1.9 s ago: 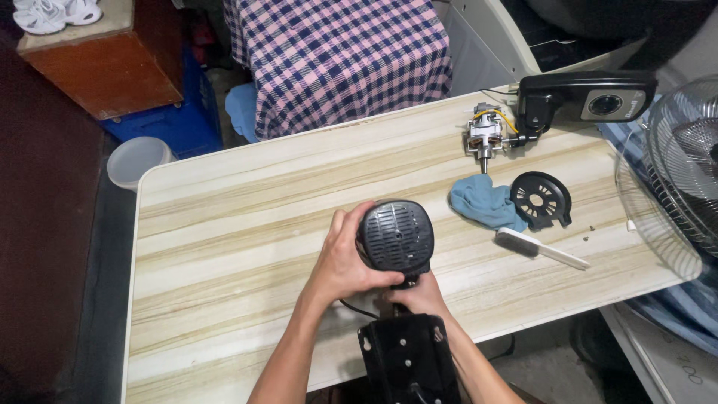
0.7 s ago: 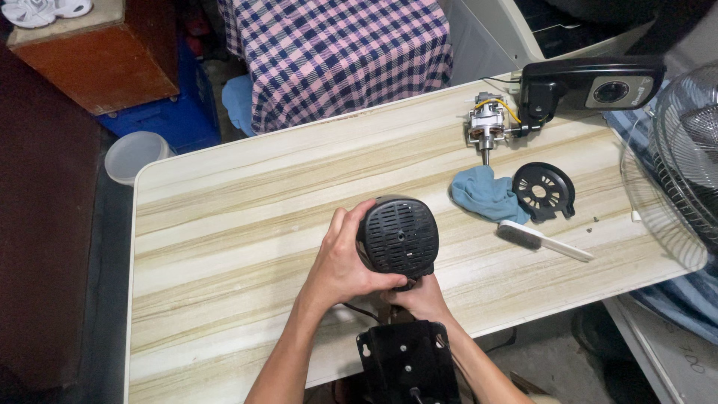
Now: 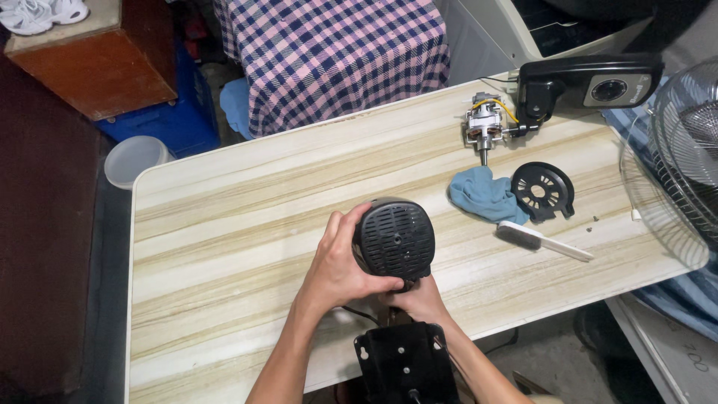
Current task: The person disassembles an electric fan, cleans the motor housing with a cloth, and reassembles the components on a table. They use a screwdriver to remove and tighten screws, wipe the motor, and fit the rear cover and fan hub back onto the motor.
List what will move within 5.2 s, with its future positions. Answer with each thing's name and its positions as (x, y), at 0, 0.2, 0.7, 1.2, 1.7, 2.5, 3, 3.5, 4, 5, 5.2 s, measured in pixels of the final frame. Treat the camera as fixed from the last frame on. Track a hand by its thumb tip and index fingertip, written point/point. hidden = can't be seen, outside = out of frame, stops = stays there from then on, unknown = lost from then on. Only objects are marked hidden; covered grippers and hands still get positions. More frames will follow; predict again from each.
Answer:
red-handled screwdriver: hidden hidden hidden (315, 280) (315, 280) (315, 280) (326, 268) (332, 262) (283, 209) (366, 225) (368, 224)
small silver screw: hidden hidden (325, 239) (395, 236) (394, 238) hidden hidden (399, 232) (399, 232) hidden hidden
left hand: (398, 285)/(369, 201) (398, 287)/(369, 202) (344, 219)/(348, 209) (386, 233)/(387, 225) (387, 238)/(390, 229) (393, 245)/(394, 234) (380, 258)/(390, 239) (332, 271)/(325, 257) (283, 211)/(266, 198) (386, 234)/(356, 210) (391, 234)/(359, 210)
right hand: (384, 299)/(385, 264) (383, 298)/(385, 265) (383, 299)/(385, 271) (387, 292)/(385, 267) (404, 286)/(390, 259) (403, 285)/(393, 257) (403, 286)/(394, 255) (410, 281)/(401, 256) (405, 279)/(397, 252) (399, 274)/(391, 246) (399, 275)/(391, 246)

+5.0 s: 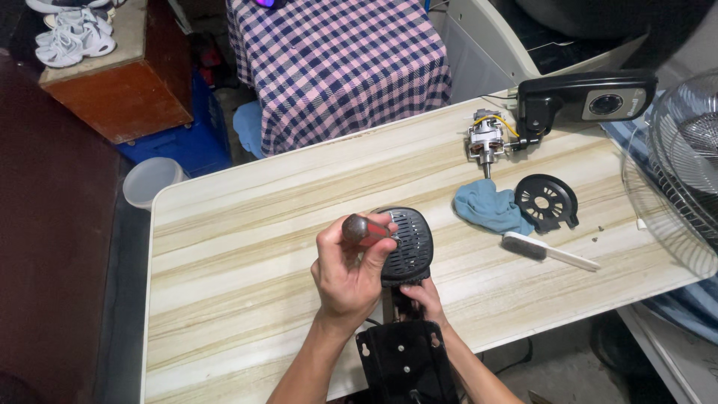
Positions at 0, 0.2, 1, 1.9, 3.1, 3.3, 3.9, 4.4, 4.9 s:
black fan body with motor housing and wall bracket: (401, 284) (400, 283) (402, 282) (406, 300) (406, 308) (408, 284) (404, 272) (418, 270) (416, 272)
red-handled screwdriver: (370, 232) (372, 231) (383, 234) (398, 234) hidden hidden (364, 230) (327, 265) (328, 282)
left hand: (390, 241)/(361, 218) (394, 241)/(364, 219) (404, 241)/(378, 217) (422, 242)/(418, 222) (436, 275)/(422, 254) (405, 236)/(404, 215) (364, 236)/(352, 214) (318, 268)/(303, 266) (319, 276)/(321, 278)
right hand: (406, 286)/(398, 258) (406, 286)/(398, 258) (406, 286)/(398, 258) (408, 286)/(403, 253) (392, 294)/(393, 256) (383, 293)/(397, 252) (392, 284)/(417, 224) (409, 276)/(446, 216) (412, 275)/(447, 214)

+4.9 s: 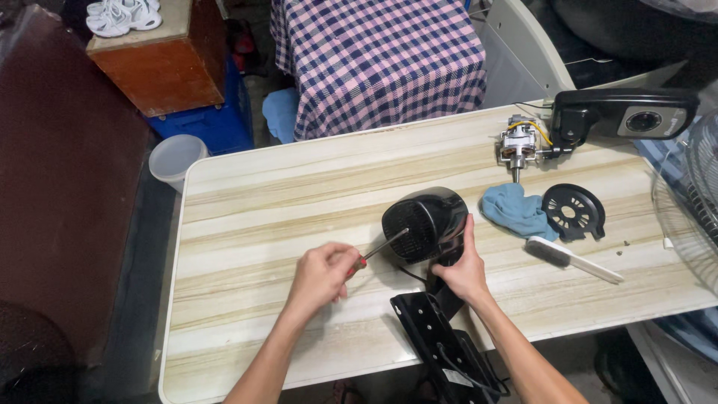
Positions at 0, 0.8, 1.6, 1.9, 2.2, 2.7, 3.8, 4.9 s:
black fan body with motor housing and wall bracket: (440, 265) (435, 279) (434, 277) (435, 279) (431, 277) (430, 281) (431, 282) (433, 276)
red-handled screwdriver: (360, 261) (339, 271) (331, 279) (329, 281) (326, 290) (329, 287) (326, 283) (323, 277)
left hand: (352, 255)/(352, 259) (334, 277)/(341, 269) (334, 288)/(330, 263) (329, 292)/(335, 271) (331, 280)/(341, 297) (328, 291)/(327, 286) (322, 272)/(326, 288) (318, 271)/(328, 274)

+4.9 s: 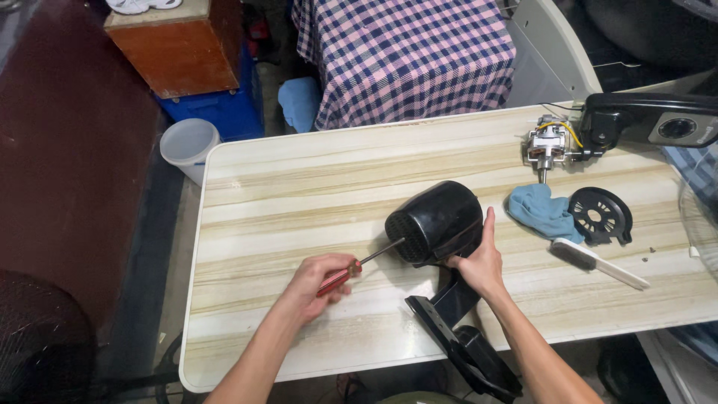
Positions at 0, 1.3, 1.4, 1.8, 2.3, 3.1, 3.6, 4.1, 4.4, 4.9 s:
black fan body with motor housing and wall bracket: (457, 274) (457, 271) (459, 269) (460, 273) (460, 276) (452, 275) (424, 265) (420, 261) (428, 255) (438, 255)
red-handled screwdriver: (353, 268) (370, 271) (370, 268) (366, 278) (371, 284) (326, 260) (323, 268) stops
left hand: (347, 262)/(356, 266) (369, 272)/(373, 264) (377, 268)/(379, 254) (372, 286)/(377, 272) (373, 286)/(365, 307) (328, 272)/(328, 256) (376, 225)/(397, 222) (376, 221)/(388, 221) (381, 209)/(387, 209) (409, 203)/(392, 201)
right hand: (449, 262)/(498, 206) (455, 260)/(502, 204) (454, 256)/(504, 202) (451, 258)/(499, 197) (457, 259)/(496, 201) (443, 251)/(499, 196) (436, 252)/(468, 204) (420, 252)/(461, 218) (417, 262)/(465, 227) (422, 265)/(465, 240)

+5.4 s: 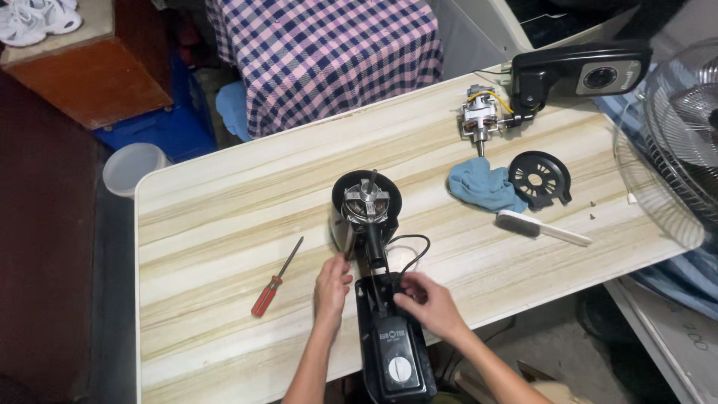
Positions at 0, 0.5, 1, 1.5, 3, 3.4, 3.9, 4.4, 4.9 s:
round black slotted motor cover: (538, 180) (538, 180) (538, 180) (538, 175) (393, 183) (401, 171) (383, 185) (372, 196) (371, 198)
pair of small dark screws: (592, 210) (592, 210) (592, 210) (600, 210) hidden (440, 242) (440, 242) hidden hidden
left hand: (341, 260)/(344, 256) (351, 261)/(351, 259) (514, 218)/(513, 215) (563, 203)/(558, 201) (359, 203)/(361, 197) (364, 208)/(366, 198) (356, 208)/(347, 194) (355, 209)/(342, 201) (348, 199)/(335, 201)
right hand: (395, 297)/(402, 277) (429, 266)/(431, 256) (595, 209)/(597, 205) (598, 211)/(599, 211) (441, 246)/(436, 235) (436, 194)/(421, 194) (419, 173)/(410, 165) (397, 176)/(401, 171) (393, 180)/(398, 174)

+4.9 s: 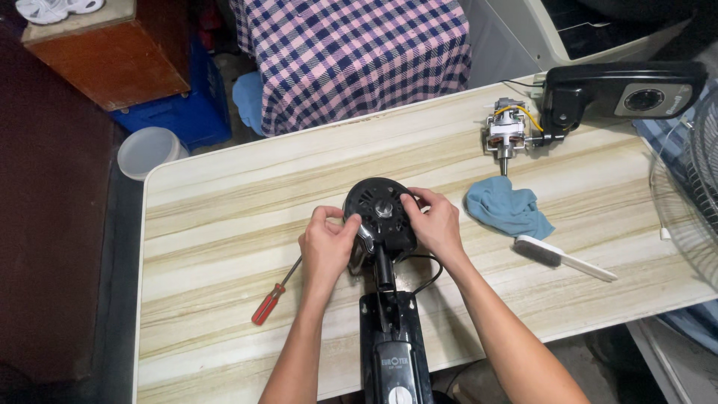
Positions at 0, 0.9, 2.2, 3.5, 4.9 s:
left hand: (356, 216)/(342, 217) (352, 213)/(345, 210) (367, 257)/(355, 206) (345, 218)/(338, 206) (374, 263)/(341, 189)
right hand: (405, 196)/(411, 190) (405, 198)/(414, 191) (397, 256)/(406, 208) (398, 254)/(405, 211) (406, 203)/(405, 203)

